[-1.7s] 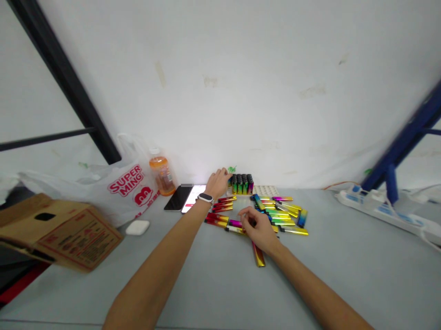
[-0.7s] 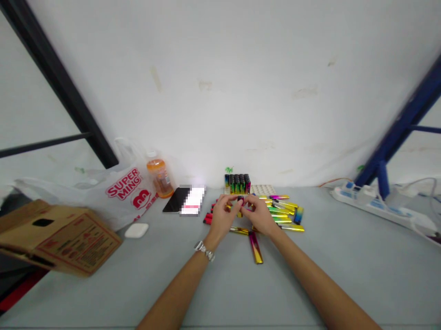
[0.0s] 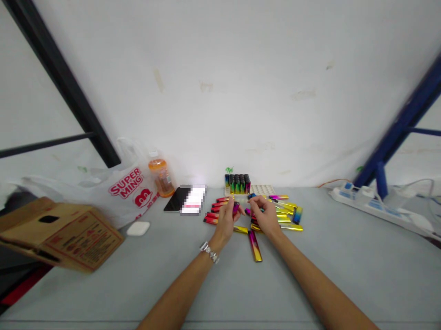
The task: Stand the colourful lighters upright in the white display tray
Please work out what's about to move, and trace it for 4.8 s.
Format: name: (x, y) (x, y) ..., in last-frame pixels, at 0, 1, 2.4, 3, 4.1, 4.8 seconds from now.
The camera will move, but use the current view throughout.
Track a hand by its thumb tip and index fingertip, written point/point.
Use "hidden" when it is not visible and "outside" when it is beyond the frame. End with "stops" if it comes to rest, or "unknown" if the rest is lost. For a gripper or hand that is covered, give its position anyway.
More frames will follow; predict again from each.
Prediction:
magenta and gold lighter: (236, 209) (237, 209) (232, 210) (233, 206) (224, 185) (227, 183)
left hand: (234, 197)/(241, 211) (234, 196)/(240, 216) (238, 206)/(235, 214) (243, 205)/(239, 206) (225, 184)/(228, 179) (228, 180)/(231, 177)
right hand: (251, 201)/(249, 204) (248, 203)/(247, 207) (246, 205)/(246, 210) (246, 205)/(246, 210) (241, 208)/(241, 213) (242, 208)/(240, 213)

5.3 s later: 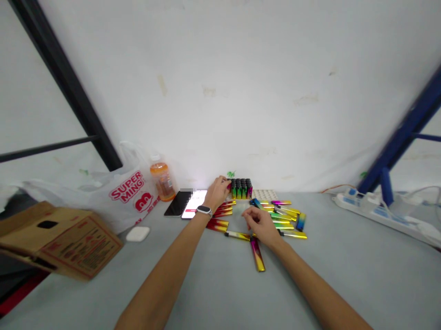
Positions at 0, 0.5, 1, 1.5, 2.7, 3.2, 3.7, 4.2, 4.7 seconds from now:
red and gold lighter: (229, 204) (229, 204) (236, 208) (241, 213) (235, 211) (235, 215) stops
left hand: (226, 188)/(232, 182) (225, 198)/(228, 195) (232, 211)/(231, 207) (226, 204)/(232, 202) (239, 203)/(239, 209) (239, 207)/(237, 218) (237, 206)/(237, 217) (242, 206)/(237, 204) unknown

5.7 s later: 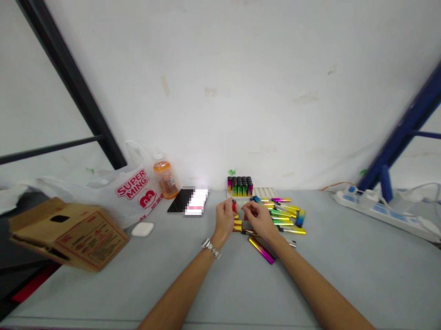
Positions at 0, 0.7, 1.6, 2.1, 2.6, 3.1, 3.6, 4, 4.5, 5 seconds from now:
red and gold lighter: (234, 207) (232, 203) (230, 184) stops
red and gold lighter: hidden hidden (229, 211) (229, 211) (229, 211) (229, 211) (226, 209) (232, 200) (230, 203) (229, 211)
left hand: (233, 199)/(236, 212) (231, 194)/(236, 202) (231, 183)/(234, 180) (231, 184)/(234, 181) (227, 190)/(233, 181) (220, 198)/(226, 192) (220, 208)/(224, 207) (227, 199)/(225, 197) (237, 203)/(238, 207) (227, 199)/(233, 218)
right hand: (244, 209)/(243, 212) (244, 209)/(242, 213) (241, 210)/(240, 214) (241, 211)/(240, 215) (241, 210)/(240, 215) (238, 214)/(236, 214) (232, 214)/(235, 215) (233, 206)/(234, 208) (248, 204)/(248, 212) (246, 206)/(247, 217)

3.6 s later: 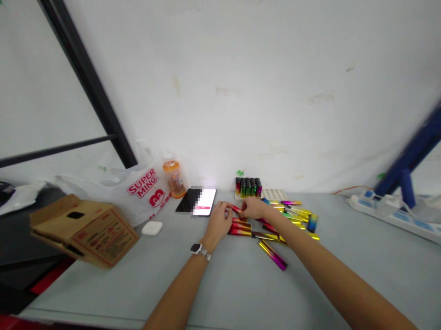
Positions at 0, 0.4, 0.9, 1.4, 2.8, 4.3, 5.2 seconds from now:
red and gold lighter: (237, 210) (244, 202) (243, 205) (242, 213) (240, 211) (241, 212) (243, 205)
left hand: (230, 209)/(234, 208) (238, 200)/(235, 198) (249, 205)/(250, 209) (238, 200)/(244, 220) (249, 205)/(247, 209) (249, 208)/(244, 216) (248, 208)/(248, 195)
right hand: (242, 215)/(244, 216) (244, 207)/(245, 210) (260, 206)/(260, 214) (257, 208)/(258, 220) (255, 211)/(256, 222) stops

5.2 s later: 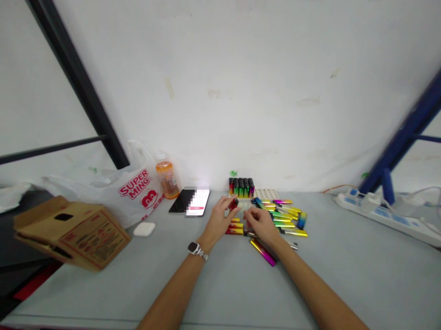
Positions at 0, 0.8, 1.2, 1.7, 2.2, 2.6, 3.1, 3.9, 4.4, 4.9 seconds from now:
red and gold lighter: (234, 204) (231, 187) stops
red and gold lighter: hidden (229, 219) (229, 219) (229, 219) (232, 210) (236, 205) (240, 200) (242, 212) (237, 211) (237, 211)
red and gold lighter: (236, 225) (236, 225) (236, 225) (236, 225) (232, 214) (238, 212) stops
red and gold lighter: (234, 231) (234, 231) (234, 231) (234, 231) (232, 218) (238, 217) stops
left hand: (239, 207)/(239, 195) (233, 186)/(236, 183) (232, 187)/(236, 184) (227, 193)/(234, 183) (224, 200)/(228, 198) (226, 200)/(230, 201) (230, 198)/(229, 196) (241, 200)/(244, 218) (236, 202)/(241, 217) (235, 201)/(241, 217)
right hand: (244, 212)/(245, 222) (243, 214)/(246, 225) (243, 214)/(245, 225) (238, 221)/(239, 222) (231, 221)/(233, 212) (241, 207)/(241, 207) (241, 204)/(244, 205) (246, 211)/(252, 223) stops

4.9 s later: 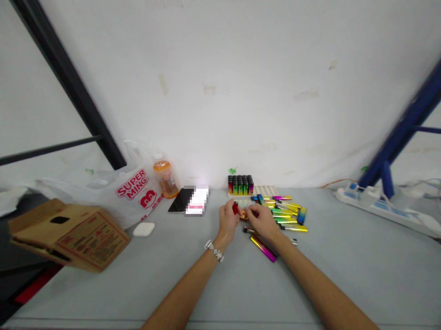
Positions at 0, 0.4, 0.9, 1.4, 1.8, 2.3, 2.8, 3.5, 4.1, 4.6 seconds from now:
red and gold lighter: (236, 209) (233, 208) (234, 208) (234, 209) (232, 207) (228, 198) (231, 186) (231, 187) hidden hidden
left hand: (234, 198)/(240, 214) (230, 195)/(240, 214) (233, 201)/(238, 214) (232, 200)/(238, 215) (231, 195)/(240, 207) (232, 192)/(231, 191) (234, 185)/(235, 183) (226, 191)/(234, 185) (240, 201)/(246, 195) (255, 194)/(260, 188)
right hand: (246, 209)/(253, 221) (245, 210)/(252, 221) (245, 210)/(252, 222) (245, 211)/(250, 223) (244, 212)/(251, 223) (243, 211)/(249, 223) (242, 212)/(247, 224) (242, 213)/(247, 225) (258, 200)/(257, 207) (262, 198)/(266, 198)

